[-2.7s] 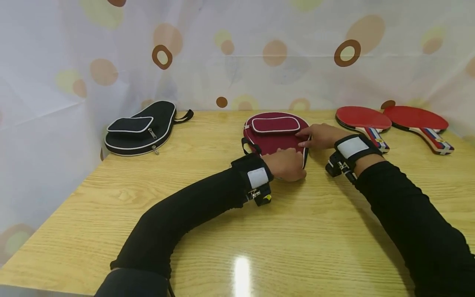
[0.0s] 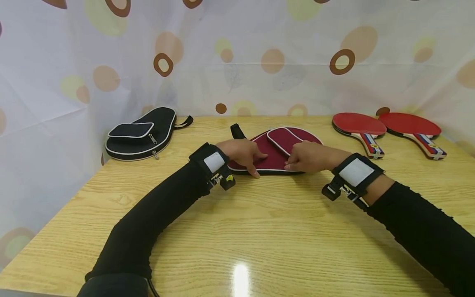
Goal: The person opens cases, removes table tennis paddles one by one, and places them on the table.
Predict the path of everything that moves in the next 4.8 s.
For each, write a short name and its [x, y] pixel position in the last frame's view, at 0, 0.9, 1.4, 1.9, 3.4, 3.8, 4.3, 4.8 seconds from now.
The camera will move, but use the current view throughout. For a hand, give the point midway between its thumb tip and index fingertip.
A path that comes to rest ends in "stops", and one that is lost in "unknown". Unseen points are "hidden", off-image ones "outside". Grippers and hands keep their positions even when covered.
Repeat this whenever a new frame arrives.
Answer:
left hand: [268, 165] [263, 163] [264, 164] [263, 163] [257, 159] [254, 157] stops
right hand: [293, 171] [295, 146] [289, 149] [289, 147] [292, 154] [295, 157] [293, 160] [291, 160]

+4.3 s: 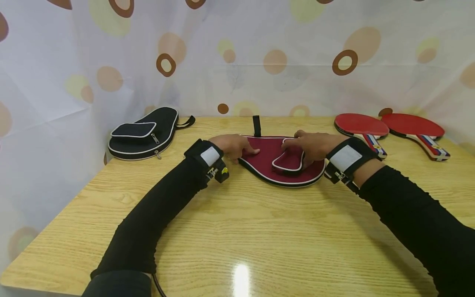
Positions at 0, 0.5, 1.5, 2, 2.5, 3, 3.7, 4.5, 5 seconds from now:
maroon paddle case: [282, 158] [281, 158] [279, 159] [278, 157] [276, 155] [276, 155] [277, 154] [275, 154] [273, 153]
left hand: [255, 156] [256, 155] [263, 167] [271, 171] [274, 171] [272, 165] [273, 162] [268, 159] [266, 157]
right hand: [294, 160] [293, 161] [292, 162] [290, 162] [287, 162] [285, 162] [290, 159] [285, 160] [283, 158]

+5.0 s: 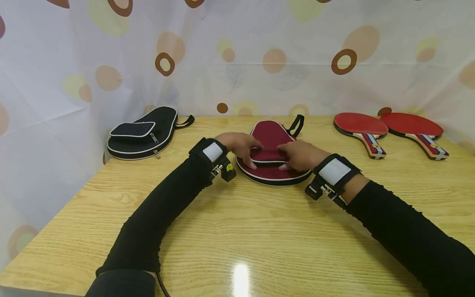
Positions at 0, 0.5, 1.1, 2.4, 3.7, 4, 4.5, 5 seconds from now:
maroon paddle case: [272, 153] [272, 152] [272, 152] [272, 146] [271, 138] [270, 138] [269, 138] [262, 138]
left hand: [265, 157] [264, 156] [270, 158] [277, 165] [277, 156] [281, 155] [279, 155] [270, 155]
right hand: [282, 157] [280, 156] [281, 157] [285, 167] [283, 156] [282, 155] [289, 151] [291, 150]

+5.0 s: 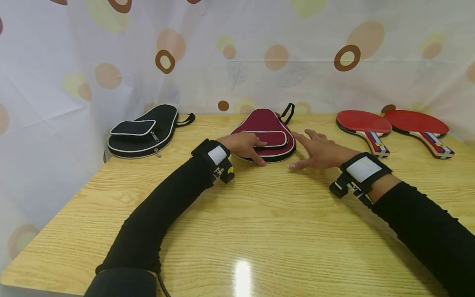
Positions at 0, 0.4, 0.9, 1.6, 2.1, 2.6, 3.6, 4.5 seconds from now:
maroon paddle case: [263, 136] [252, 135] [241, 135] [224, 135] [217, 135] [212, 135] [204, 135] [203, 135]
left hand: [271, 154] [261, 153] [247, 153] [229, 152] [222, 151] unknown

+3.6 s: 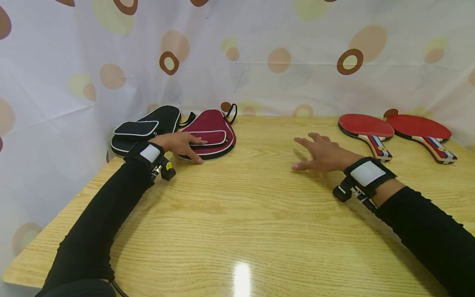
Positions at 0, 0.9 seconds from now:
left hand: [212, 152] [159, 128]

